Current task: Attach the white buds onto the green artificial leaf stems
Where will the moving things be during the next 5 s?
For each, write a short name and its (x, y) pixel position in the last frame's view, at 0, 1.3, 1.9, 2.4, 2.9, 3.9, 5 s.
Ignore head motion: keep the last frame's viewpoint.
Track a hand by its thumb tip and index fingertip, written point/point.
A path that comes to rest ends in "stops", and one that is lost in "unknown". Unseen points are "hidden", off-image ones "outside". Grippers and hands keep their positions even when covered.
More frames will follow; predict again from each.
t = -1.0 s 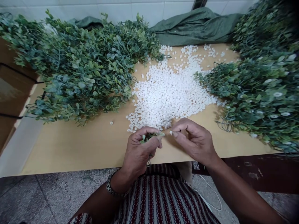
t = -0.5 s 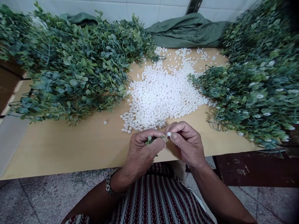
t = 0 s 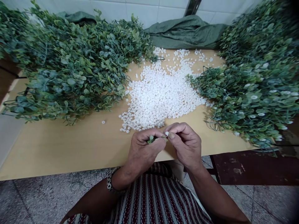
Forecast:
green artificial leaf sprig: (154, 139) (156, 142) (157, 143) (157, 143) (159, 144) (160, 140) (155, 139)
small white bud: (167, 133) (169, 137) (168, 138) (168, 140) (171, 140) (171, 138) (165, 146)
left hand: (162, 141)/(166, 147) (163, 143)/(165, 153) (163, 143)/(163, 154) (164, 143)/(164, 154) (169, 144)/(166, 155) (169, 141)/(168, 149) (156, 134)/(158, 139)
right hand: (168, 134)/(170, 137) (169, 141)/(169, 141) (168, 142)/(168, 142) (169, 144)/(167, 145) (173, 144)/(171, 143) (174, 143)/(171, 134) (166, 124)/(162, 123)

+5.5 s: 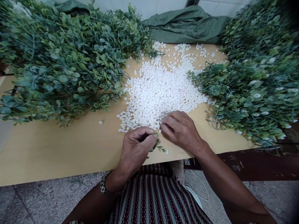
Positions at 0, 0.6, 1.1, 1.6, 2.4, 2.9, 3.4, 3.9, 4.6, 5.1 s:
green artificial leaf sprig: (156, 142) (164, 142) (166, 143) (165, 144) (165, 146) (164, 145) (164, 144) (163, 147) (155, 152) (142, 138)
small white bud: (167, 152) (176, 151) (177, 154) (175, 156) hidden hidden (177, 154) (180, 159) (168, 164) (157, 146)
small white bud: hidden (169, 131) (170, 134) (168, 136) (166, 138) (165, 137) (167, 135) (167, 143) (162, 151) (144, 132)
left hand: (157, 135)/(159, 140) (165, 137)/(168, 143) (166, 139)/(168, 147) (162, 141)/(166, 149) (162, 143)/(165, 151) (161, 141)/(165, 150) (164, 139)/(166, 147) (166, 147)/(168, 143) (161, 152)/(159, 154) (149, 135)/(146, 138)
right hand: (165, 124)/(163, 126) (170, 133)/(170, 134) (171, 137)/(170, 138) (170, 138)/(168, 139) (170, 142)/(165, 142) (168, 142)/(165, 140) (174, 138)/(168, 136) (169, 144)/(168, 144) (165, 146)/(164, 153) (170, 125)/(167, 127)

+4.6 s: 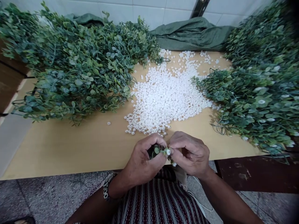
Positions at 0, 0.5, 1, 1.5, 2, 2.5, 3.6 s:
green artificial leaf sprig: (162, 152) (148, 139) (151, 133) (168, 129) (169, 126) (169, 126) (166, 128)
small white bud: (174, 164) (163, 147) (160, 149) (182, 141) (183, 140) (182, 138) hidden
small white bud: (168, 152) (151, 133) (154, 123) (171, 121) (172, 120) (172, 121) (169, 122)
left hand: (167, 153)/(165, 154) (155, 136)/(152, 140) (159, 127)/(154, 133) (174, 127)/(173, 131) (173, 127)/(174, 132) (171, 128)/(173, 133) (171, 125)/(172, 134)
right hand: (171, 148)/(171, 154) (175, 128)/(172, 129) (169, 128)/(168, 130) (178, 120)/(178, 122) (178, 123)/(179, 122) (175, 123)/(177, 124) (175, 130)/(171, 126)

